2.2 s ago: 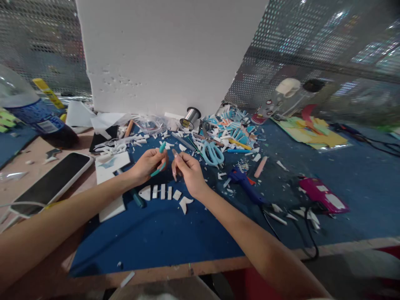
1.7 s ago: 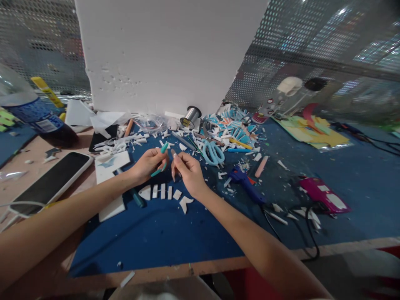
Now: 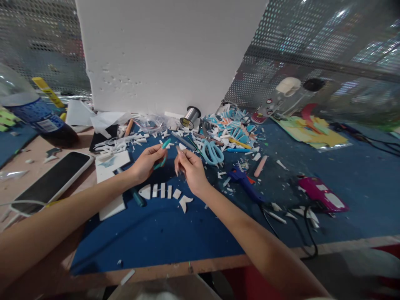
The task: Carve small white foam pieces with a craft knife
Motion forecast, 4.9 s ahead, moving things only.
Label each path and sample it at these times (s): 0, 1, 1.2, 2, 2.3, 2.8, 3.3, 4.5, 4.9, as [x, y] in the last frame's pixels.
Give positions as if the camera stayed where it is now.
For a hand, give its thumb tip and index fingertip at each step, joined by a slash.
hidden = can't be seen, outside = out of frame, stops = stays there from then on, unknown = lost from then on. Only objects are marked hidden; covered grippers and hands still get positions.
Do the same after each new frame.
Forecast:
left hand: [169, 147]/[162, 160] [168, 147]/[163, 156] [163, 142]/[158, 151] [169, 149]/[164, 159] [170, 150]/[164, 161] [169, 149]/[164, 161] [170, 150]/[164, 162] [166, 146]/[163, 161] [168, 144]/[160, 173]
right hand: [180, 149]/[181, 167] [180, 150]/[180, 166] [186, 148]/[183, 164] [174, 155]/[175, 169] [174, 155]/[172, 167] [174, 156]/[173, 169] [174, 157]/[176, 173] [185, 153]/[185, 167] [187, 152]/[186, 167]

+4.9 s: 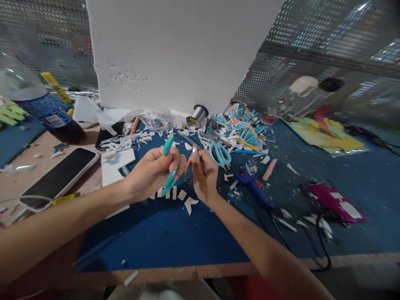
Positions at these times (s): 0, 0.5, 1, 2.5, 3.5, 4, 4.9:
left hand: [179, 145]/[168, 175] [185, 146]/[168, 174] [177, 136]/[169, 150] [190, 182]/[189, 178] [185, 177]/[186, 183] [177, 164]/[173, 165] [181, 154]/[173, 164]
right hand: [195, 153]/[192, 168] [195, 153]/[192, 167] [199, 150]/[195, 164] [217, 143]/[208, 158] [199, 151]/[196, 161] [190, 156]/[188, 166] [184, 161]/[184, 175]

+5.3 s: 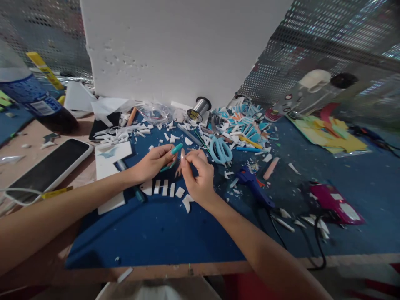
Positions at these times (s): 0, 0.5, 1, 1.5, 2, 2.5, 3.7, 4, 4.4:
left hand: [180, 150]/[171, 161] [179, 149]/[170, 162] [179, 149]/[171, 162] [179, 150]/[170, 162] [180, 152]/[171, 163] [181, 152]/[176, 160] [178, 154]/[172, 164] [167, 138]/[161, 150] [166, 138]/[160, 149]
right hand: [184, 159]/[184, 173] [184, 160]/[184, 177] [184, 159]/[185, 177] [184, 159]/[185, 177] [183, 160]/[184, 176] [183, 157]/[186, 174] [181, 153]/[179, 162] [189, 146]/[187, 163] [177, 158]/[178, 146]

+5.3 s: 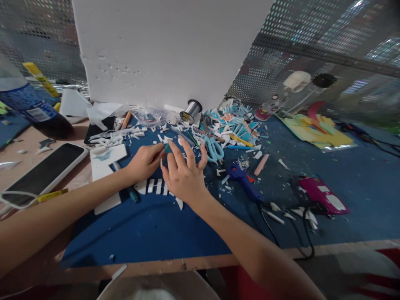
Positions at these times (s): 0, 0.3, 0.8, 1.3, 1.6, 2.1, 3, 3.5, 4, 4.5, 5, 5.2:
left hand: [162, 152]/[156, 159] [161, 152]/[154, 159] [162, 152]/[155, 161] [165, 156]/[158, 163] [163, 156]/[158, 164] [165, 155]/[158, 163] [153, 152]/[154, 153] [158, 174]/[157, 174] [162, 175]/[162, 179] [165, 154]/[160, 161] [170, 146]/[161, 158] [170, 148]/[163, 159]
right hand: [164, 166]/[163, 158] [163, 168]/[164, 159] [163, 169]/[163, 156] [160, 174]/[159, 156] [155, 178]/[159, 155] [175, 158]/[177, 152] [197, 142]/[189, 159] [198, 141]/[191, 158] [200, 141]/[193, 158] [199, 141]/[193, 158] [178, 153]/[178, 169] [173, 156]/[174, 172]

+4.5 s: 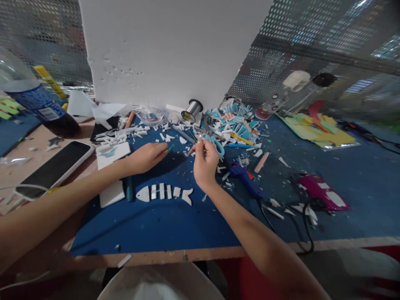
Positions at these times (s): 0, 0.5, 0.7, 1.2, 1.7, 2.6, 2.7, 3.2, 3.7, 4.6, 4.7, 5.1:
left hand: [167, 152]/[162, 158] [172, 143]/[164, 155] [172, 145]/[165, 156] [171, 147]/[164, 157] [171, 147]/[164, 156] [170, 147]/[164, 156] [171, 147]/[164, 157] [171, 146]/[164, 155] [169, 143]/[163, 153] [166, 146]/[164, 153] [164, 145]/[163, 151] [169, 141]/[164, 154]
right hand: [200, 138]/[194, 155] [180, 149]/[180, 165] [175, 152]/[176, 168] [173, 153]/[176, 166] [173, 153]/[176, 166] [172, 153]/[176, 166] [172, 152]/[175, 166] [171, 153]/[176, 165] [174, 153]/[176, 164] [175, 148]/[172, 160] [174, 147]/[173, 160] [176, 147]/[178, 160]

